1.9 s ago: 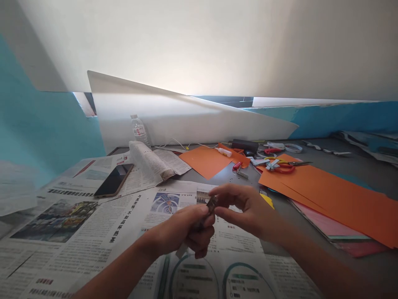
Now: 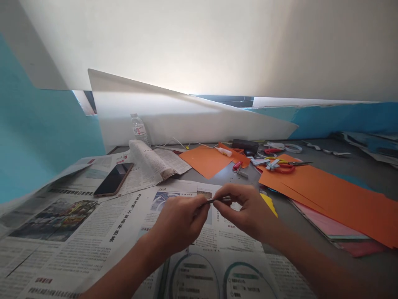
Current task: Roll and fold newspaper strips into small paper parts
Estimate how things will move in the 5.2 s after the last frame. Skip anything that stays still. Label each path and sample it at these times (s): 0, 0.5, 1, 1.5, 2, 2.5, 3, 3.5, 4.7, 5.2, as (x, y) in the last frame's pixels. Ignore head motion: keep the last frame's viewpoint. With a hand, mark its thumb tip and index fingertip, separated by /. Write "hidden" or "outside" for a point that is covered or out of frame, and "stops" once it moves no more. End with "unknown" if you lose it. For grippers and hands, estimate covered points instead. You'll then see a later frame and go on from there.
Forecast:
folded newspaper strip: (213, 201) (209, 202) (206, 227) (200, 226) (192, 228) (189, 227) (193, 231) (210, 209) (211, 213) (210, 208)
left hand: (208, 206)/(204, 221) (203, 205)/(200, 217) (215, 196)/(217, 206) (206, 198)/(218, 196) (204, 199)/(214, 190) (207, 193)/(219, 195) (201, 232)/(222, 190) (215, 215)/(216, 228) (220, 213)/(219, 231) (217, 216)/(221, 237)
right hand: (214, 204)/(211, 204) (212, 203)/(208, 204) (216, 206)/(203, 202) (219, 202)/(205, 206) (211, 209)/(202, 213) (210, 207)/(201, 211) (203, 216)/(197, 206) (216, 195)/(214, 204) (212, 204)/(208, 211) (213, 210)/(208, 214)

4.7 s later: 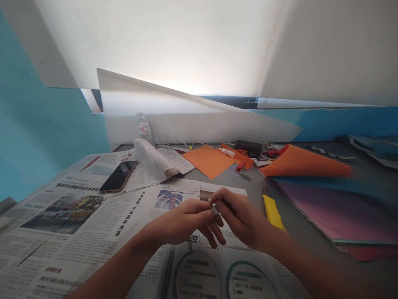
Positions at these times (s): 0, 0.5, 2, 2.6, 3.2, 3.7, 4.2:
folded newspaper strip: (215, 211) (214, 206) (217, 205) (217, 201) (217, 192) (216, 198) (213, 202)
left hand: (225, 211)/(224, 229) (222, 215)/(225, 235) (207, 209)/(203, 221) (210, 204)/(213, 204) (203, 198)/(212, 190) (200, 195)/(208, 190) (189, 186)/(202, 182)
right hand: (217, 202)/(212, 209) (218, 208)/(213, 212) (224, 201)/(221, 205) (218, 202)/(219, 196) (223, 193)/(218, 186) (221, 194)/(228, 209) (217, 201)/(223, 213)

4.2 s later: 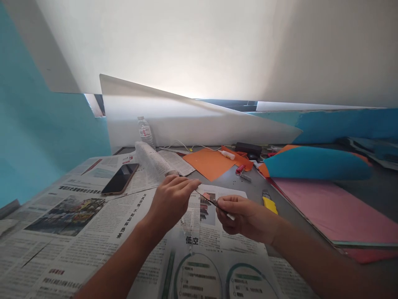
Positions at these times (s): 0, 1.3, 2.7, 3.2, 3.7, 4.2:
folded newspaper strip: (213, 203) (221, 200) (235, 197) (221, 213) (218, 204) (220, 199)
left hand: (190, 188)/(202, 184) (225, 210)/(218, 226) (231, 212)/(218, 231) (219, 194)/(227, 206) (229, 205)/(234, 215) (225, 203)/(223, 212)
right hand: (217, 202)/(223, 214) (219, 198)/(229, 206) (239, 178)/(248, 202) (231, 183)/(244, 205) (225, 183)/(229, 186) (227, 192)/(229, 194)

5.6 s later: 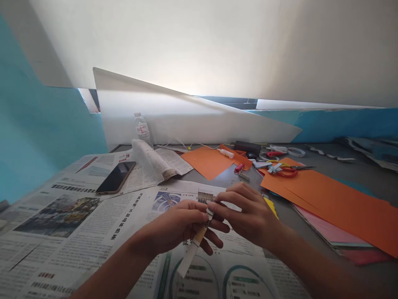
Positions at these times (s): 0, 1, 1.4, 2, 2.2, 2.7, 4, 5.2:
folded newspaper strip: (200, 235) (210, 206) (211, 203) (212, 203) (210, 203) (209, 202) (216, 225) (201, 194)
left hand: (213, 221)/(227, 221) (199, 211)/(201, 219) (201, 207)/(201, 215) (209, 205)/(212, 209) (208, 206)/(209, 213) (205, 205)/(207, 208) (221, 215)/(225, 222) (204, 186)/(209, 186)
right hand: (219, 212)/(211, 208) (215, 207)/(216, 209) (215, 201)/(218, 206) (219, 200)/(219, 207) (218, 202)/(217, 208) (220, 199)/(219, 203) (221, 200)/(219, 203) (208, 215)/(199, 217)

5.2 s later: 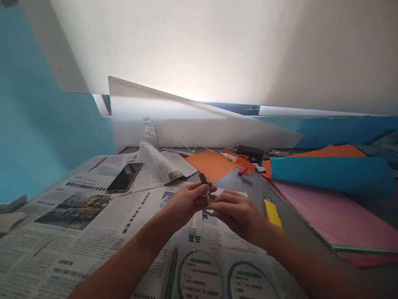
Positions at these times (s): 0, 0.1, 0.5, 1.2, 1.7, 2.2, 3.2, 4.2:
left hand: (210, 186)/(214, 186) (209, 185)/(212, 184) (211, 182)/(212, 181) (211, 184)/(213, 183) (215, 187)/(217, 187) (216, 191)/(213, 186) (219, 193)/(216, 194) (217, 197)/(216, 190)
right hand: (213, 212)/(205, 214) (212, 207)/(210, 216) (214, 198)/(213, 208) (216, 189)/(223, 201) (215, 189)/(223, 202) (215, 187)/(222, 200) (213, 198)/(222, 206) (215, 197)/(222, 210)

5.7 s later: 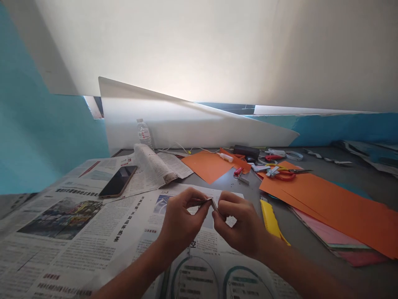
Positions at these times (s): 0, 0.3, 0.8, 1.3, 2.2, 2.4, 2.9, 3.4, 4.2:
folded newspaper strip: (210, 202) (213, 201) (218, 199) (213, 198) (214, 210) (213, 213) (213, 210) (213, 212) (213, 179)
left hand: (212, 203)/(209, 204) (215, 204)/(222, 200) (219, 210)/(226, 196) (206, 205)/(214, 189) (216, 216)/(218, 206) (215, 214)/(216, 213) (215, 213)/(215, 211) (210, 208)/(209, 217) (217, 183)/(212, 186)
right hand: (216, 212)/(228, 228) (214, 211)/(220, 223) (221, 215)/(228, 221) (216, 200)/(215, 205) (217, 215)/(231, 229) (218, 216)/(230, 230) (220, 211)/(225, 224) (215, 216)/(223, 230) (234, 182)/(235, 186)

